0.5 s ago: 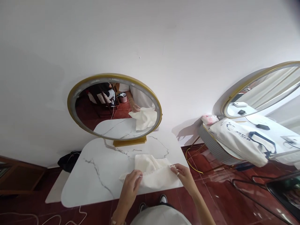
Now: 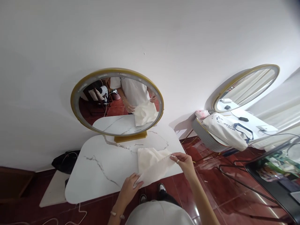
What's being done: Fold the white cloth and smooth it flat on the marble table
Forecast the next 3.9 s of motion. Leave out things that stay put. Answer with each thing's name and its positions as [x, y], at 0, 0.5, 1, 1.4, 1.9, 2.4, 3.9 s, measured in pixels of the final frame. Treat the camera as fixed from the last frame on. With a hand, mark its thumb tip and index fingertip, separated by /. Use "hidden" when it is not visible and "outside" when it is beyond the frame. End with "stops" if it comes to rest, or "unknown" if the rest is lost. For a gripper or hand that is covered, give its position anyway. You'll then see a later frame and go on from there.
white cloth: [153, 165] [154, 163] [154, 142] [158, 136] [159, 139] [158, 133] [166, 159]
left hand: [143, 180]/[144, 179] [133, 172]/[131, 175] [127, 144]/[125, 145] [129, 132]/[126, 132] [129, 131]/[125, 129] [130, 127]/[128, 128] [144, 138]/[146, 139]
right hand: [171, 157]/[171, 156] [177, 149]/[176, 148] [183, 125]/[182, 124] [190, 119]/[191, 117] [192, 121]/[192, 120] [186, 119]/[186, 119] [176, 132]/[178, 131]

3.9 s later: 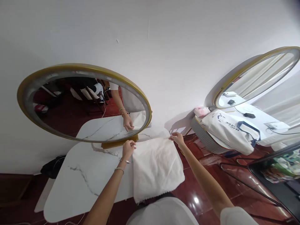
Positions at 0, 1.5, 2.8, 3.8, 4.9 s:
white cloth: [157, 167] [153, 150] [156, 161] [156, 153] [152, 163]
left hand: [133, 144]/[136, 145] [144, 132]/[143, 134] [150, 168]/[148, 156] [152, 160]/[149, 149] [134, 144]/[129, 141]
right hand: [169, 136]/[172, 135] [146, 133]/[147, 128] [162, 161]/[164, 149] [164, 155]/[164, 145] unknown

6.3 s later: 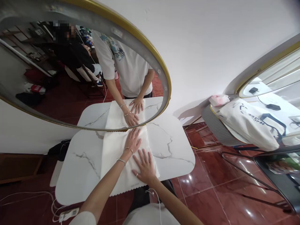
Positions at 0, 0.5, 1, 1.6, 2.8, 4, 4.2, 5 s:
white cloth: [127, 160] [132, 161] [113, 164] [129, 160] [110, 166] [95, 160] [94, 164] [94, 168]
left hand: [141, 139]/[141, 130] [146, 140]/[144, 129] [130, 142]/[129, 132] [145, 142]/[145, 132] [115, 150]/[117, 140] [94, 144]/[93, 136] [94, 147]/[96, 139] [90, 184]/[89, 171]
right hand: [132, 172]/[134, 155] [139, 171]/[139, 157] [113, 181]/[116, 162] [133, 176]/[134, 160] [107, 175]/[107, 162] [98, 145]/[101, 135] [98, 148]/[102, 138] [96, 172]/[96, 159]

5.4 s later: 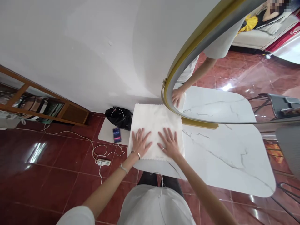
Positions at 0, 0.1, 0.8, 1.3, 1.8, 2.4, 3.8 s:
white cloth: [157, 131] [156, 126] [156, 150] [151, 153] [168, 157] outside outside
left hand: [151, 142]/[150, 132] [152, 134]/[151, 124] [151, 157]/[149, 146] [128, 125]/[126, 128] [177, 151]/[175, 148] unknown
right hand: [159, 143]/[159, 132] [159, 137]/[159, 127] [159, 162]/[158, 150] [156, 161]/[153, 149] [158, 170]/[157, 153] unknown

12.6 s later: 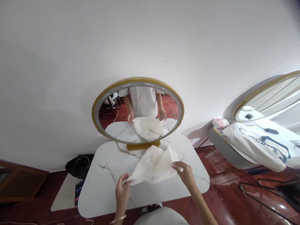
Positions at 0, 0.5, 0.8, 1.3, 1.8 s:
white cloth: [154, 166] [154, 168] [151, 174] [152, 174] [171, 156]
left hand: [130, 179]/[128, 176] [123, 177]/[122, 175] [115, 179]/[115, 182] [123, 176]/[121, 175] [140, 147]/[136, 149]
right hand: [174, 166]/[173, 167] [181, 168]/[180, 167] [183, 174]/[184, 173] [184, 165]/[184, 162] [203, 142]/[202, 142]

